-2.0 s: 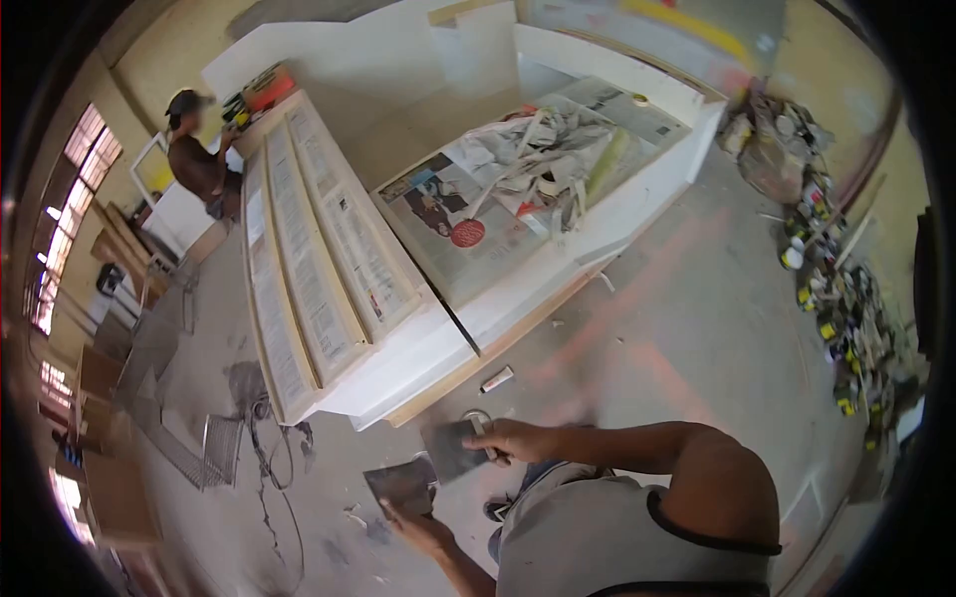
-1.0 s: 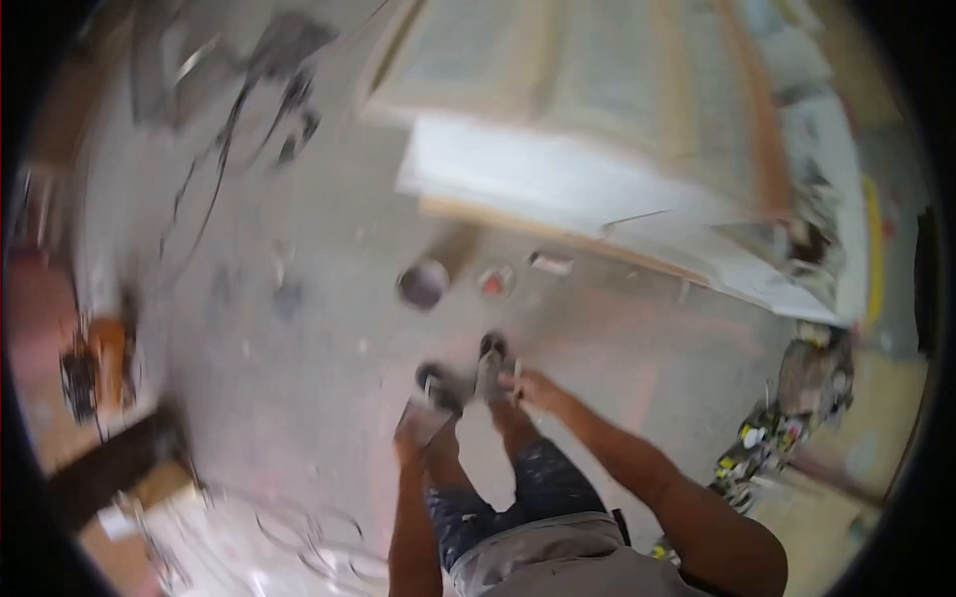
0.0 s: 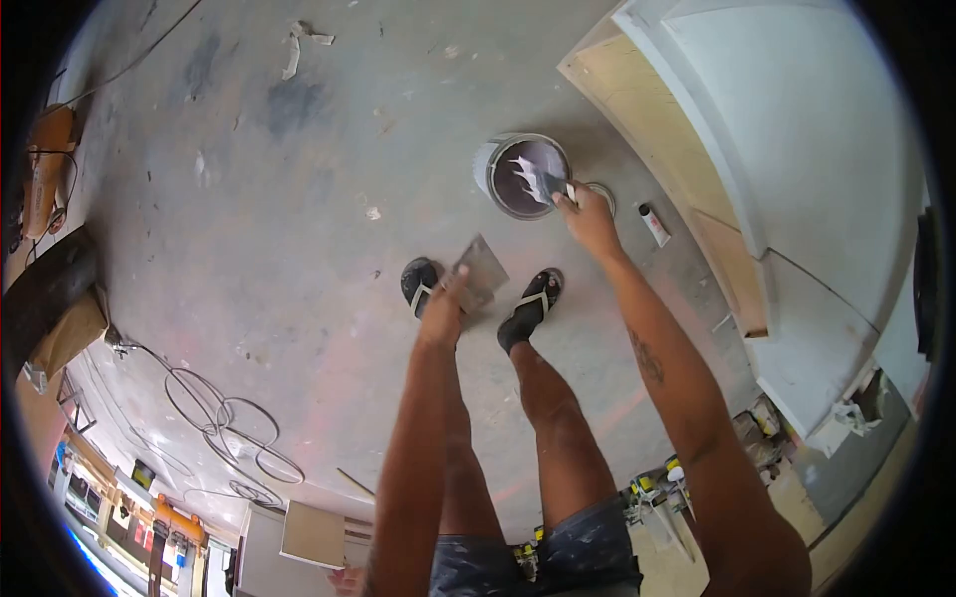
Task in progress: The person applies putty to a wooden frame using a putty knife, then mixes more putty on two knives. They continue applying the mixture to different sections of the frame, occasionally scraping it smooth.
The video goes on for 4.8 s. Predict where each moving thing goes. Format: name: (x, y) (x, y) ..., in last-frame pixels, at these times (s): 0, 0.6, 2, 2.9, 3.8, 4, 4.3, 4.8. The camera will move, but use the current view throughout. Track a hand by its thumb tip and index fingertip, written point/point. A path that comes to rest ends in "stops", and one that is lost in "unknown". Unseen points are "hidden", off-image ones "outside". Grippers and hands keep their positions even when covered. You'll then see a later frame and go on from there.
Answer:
wide metal putty scraper: (475, 275) (546, 253) (595, 350) hidden hidden outside outside outside
dark metal putty scraper: (547, 184) (600, 301) (596, 241) hidden outside outside outside outside
left hand: (463, 267)/(476, 262) (527, 217)/(554, 222) (578, 321)/(582, 323) unknown
right hand: (555, 195)/(562, 187) (607, 334)/(615, 325) (595, 256)/(597, 239) unknown

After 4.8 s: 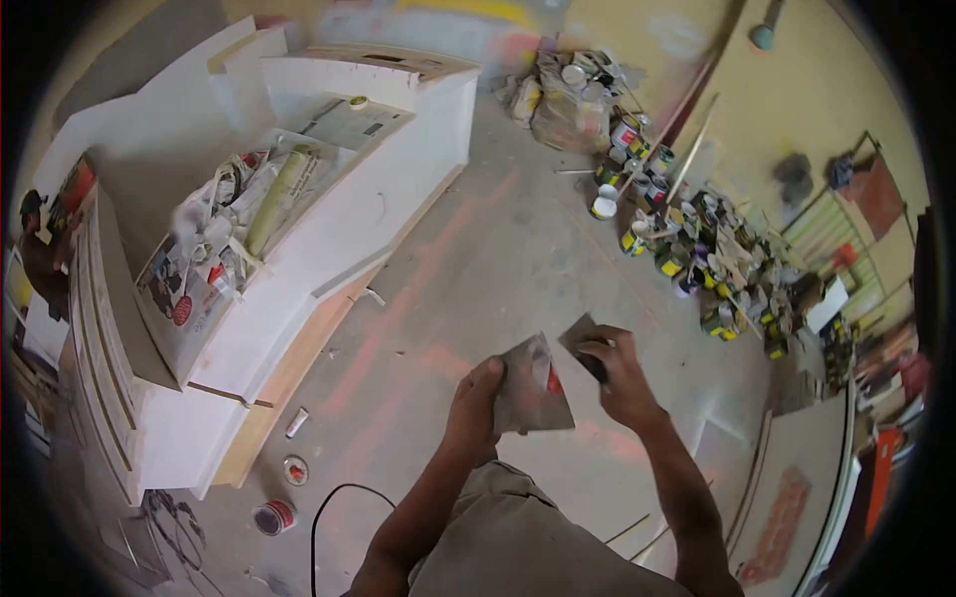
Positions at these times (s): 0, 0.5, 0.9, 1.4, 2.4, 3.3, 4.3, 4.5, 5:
wide metal putty scraper: (532, 388) (545, 198) (543, 93) (514, 54) (500, 7) outside outside outside (354, 6)
dark metal putty scraper: (587, 345) (578, 163) (560, 77) (526, 60) (511, 4) outside outside outside (349, 7)
left hand: (492, 362)/(520, 366) (530, 178)/(537, 192) (530, 81)/(537, 93) (497, 47)/(507, 52) (492, 5)/(497, 8) outside/(432, 0) outside outside/(373, 0) (359, 6)/(355, 9)
right hand: (597, 371)/(580, 352) (594, 178)/(571, 173) (577, 86)/(564, 83) (532, 60)/(528, 53) (520, 6)/(517, 1) outside outside outside (345, 4)/(343, 8)

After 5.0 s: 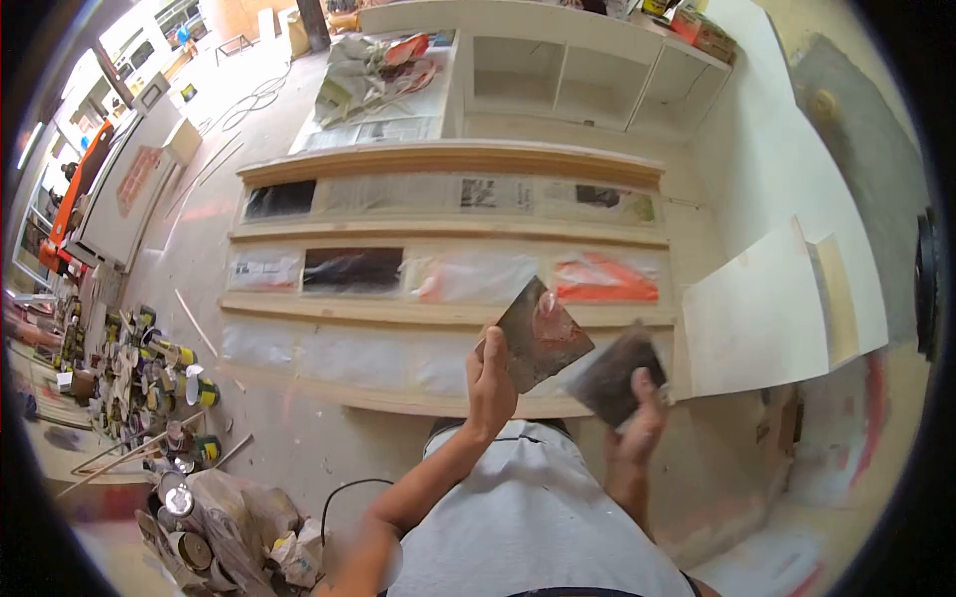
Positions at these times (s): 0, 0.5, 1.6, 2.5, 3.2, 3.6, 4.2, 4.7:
wide metal putty scraper: (539, 336) (622, 322) (659, 321) (689, 315) (675, 288) (694, 298) (682, 324) (671, 324)
dark metal putty scraper: (617, 378) (752, 321) (692, 289) (698, 282) (728, 284) (721, 291) (713, 293) (725, 298)
left hand: (495, 329)/(525, 331) (596, 318)/(609, 313) (651, 311)/(643, 305) (669, 291)/(675, 290) (651, 274)/(653, 268) (695, 302)/(689, 293) (659, 298)/(669, 300) (656, 307)/(661, 310)
right hand: (645, 369)/(638, 355) (723, 327)/(736, 303) (714, 317)/(703, 314) (697, 309)/(698, 295) (741, 282)/(733, 278) (737, 288)/(727, 277) (716, 314)/(715, 292) (729, 327)/(721, 317)

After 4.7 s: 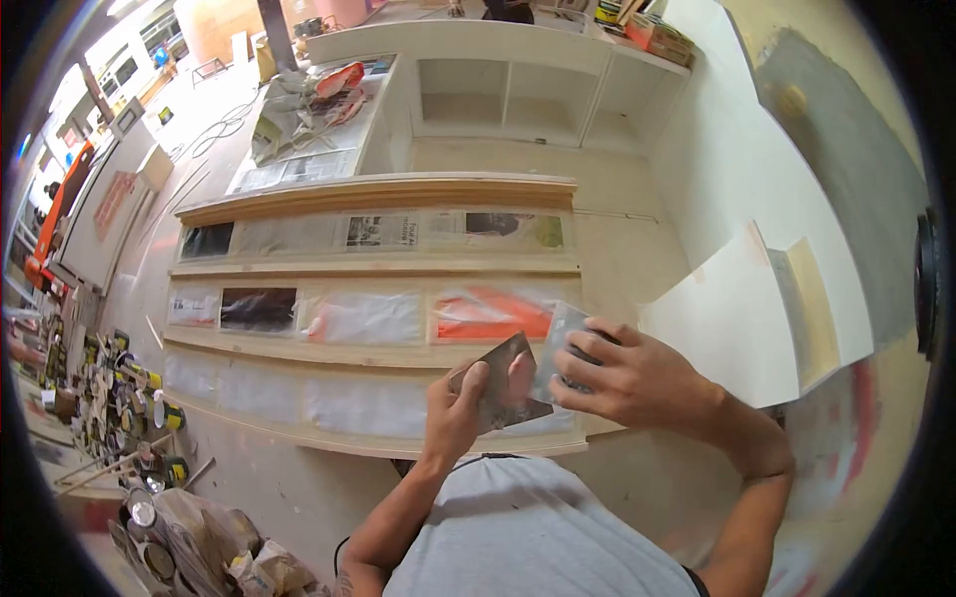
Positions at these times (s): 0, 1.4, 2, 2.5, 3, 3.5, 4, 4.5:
wide metal putty scraper: (506, 384) (513, 374) (407, 378) (332, 371) (381, 378) (418, 320) (365, 345) (343, 382)
dark metal putty scraper: (571, 355) (577, 320) (489, 313) (402, 343) (496, 405) (521, 333) (478, 330) (454, 293)
left hand: (478, 365)/(498, 365) (473, 343)/(504, 333) (387, 387)/(406, 362) (304, 333)/(339, 340) (353, 343)/(385, 354) (400, 334)/(410, 301) (361, 375)/(384, 360) (339, 397)/(342, 369)
right hand: (579, 393)/(557, 383) (579, 357)/(572, 330) (512, 318)/(518, 304) (400, 360)/(386, 341) (517, 405)/(480, 393) (541, 333)/(527, 327) (495, 330)/(481, 322) (459, 290)/(458, 290)

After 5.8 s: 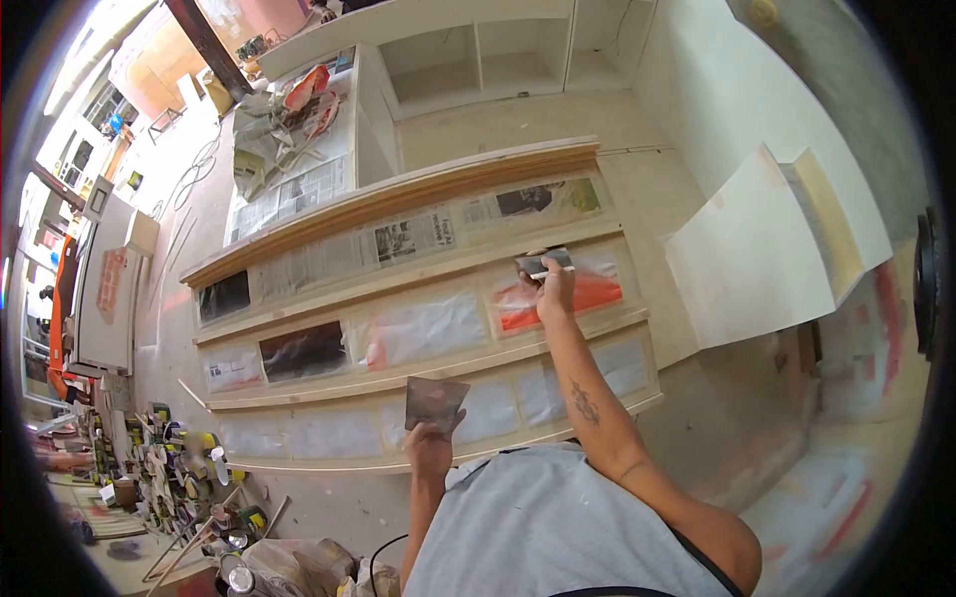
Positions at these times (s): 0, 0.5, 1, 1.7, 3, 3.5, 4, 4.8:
wide metal putty scraper: (435, 404) (445, 406) (447, 411) (450, 401) (462, 394) (595, 343) (540, 390) (432, 379)
dark metal putty scraper: (544, 264) (575, 264) (587, 257) (611, 247) (634, 242) (648, 369) (648, 283) (613, 243)
left hand: (432, 426)/(427, 395) (446, 428)/(441, 396) (446, 434)/(442, 402) (446, 422)/(444, 390) (456, 413)/(458, 383) (581, 319)/(604, 321) (512, 363)/(543, 355) (409, 360)/(427, 350)
right hand: (546, 260)/(547, 256) (575, 259)/(574, 257) (589, 255)/(590, 253) (617, 244)/(612, 242) (637, 235)/(633, 231) (644, 387)/(655, 361) (639, 296)/(644, 282) (600, 241)/(618, 240)

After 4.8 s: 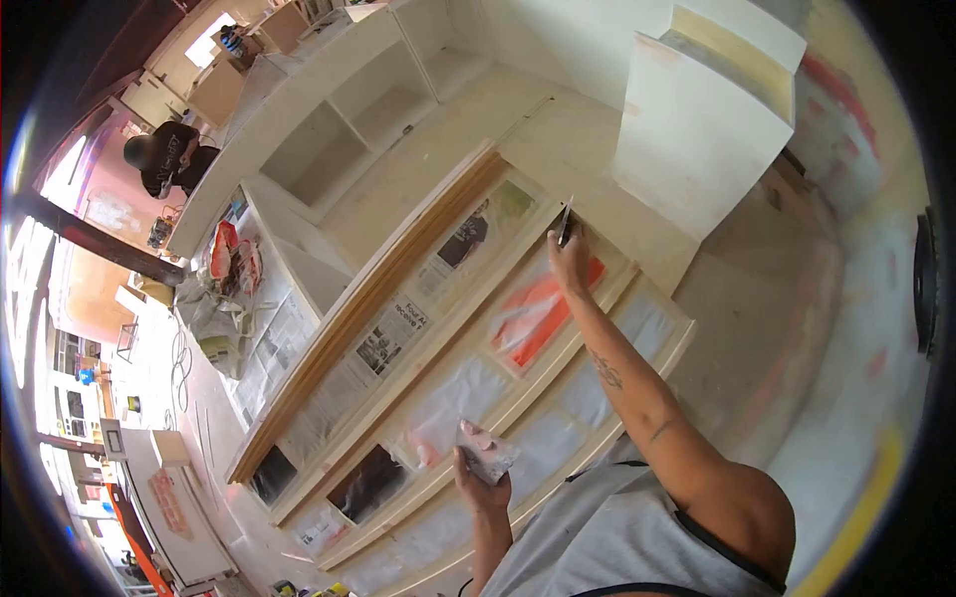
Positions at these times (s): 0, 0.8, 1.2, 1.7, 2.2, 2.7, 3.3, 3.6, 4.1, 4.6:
wide metal putty scraper: (485, 452) (433, 469) (416, 483) (401, 498) (436, 469) (511, 471) (472, 467) (466, 468) (440, 478) (421, 495)
dark metal putty scraper: (565, 225) (507, 293) (471, 331) (434, 373) (459, 460) (573, 262) (565, 225) (540, 257) (481, 326) (440, 369)
left hand: (455, 450)/(465, 431) (403, 467)/(414, 451) (389, 481)/(401, 465) (374, 498)/(384, 483) (411, 469)/(423, 457) (475, 464)/(495, 432) (443, 462)/(452, 446) (439, 462)/(448, 443) (412, 471)/(424, 459) (394, 491)/(406, 480)
right hand: (552, 233)/(567, 219) (489, 307)/(507, 280) (454, 343)/(473, 315) (421, 379)/(441, 349) (465, 468)/(439, 449) (570, 277)/(567, 265) (555, 235)/(564, 218) (529, 261)/(542, 236) (474, 334)/(483, 304) (427, 380)/(443, 351)

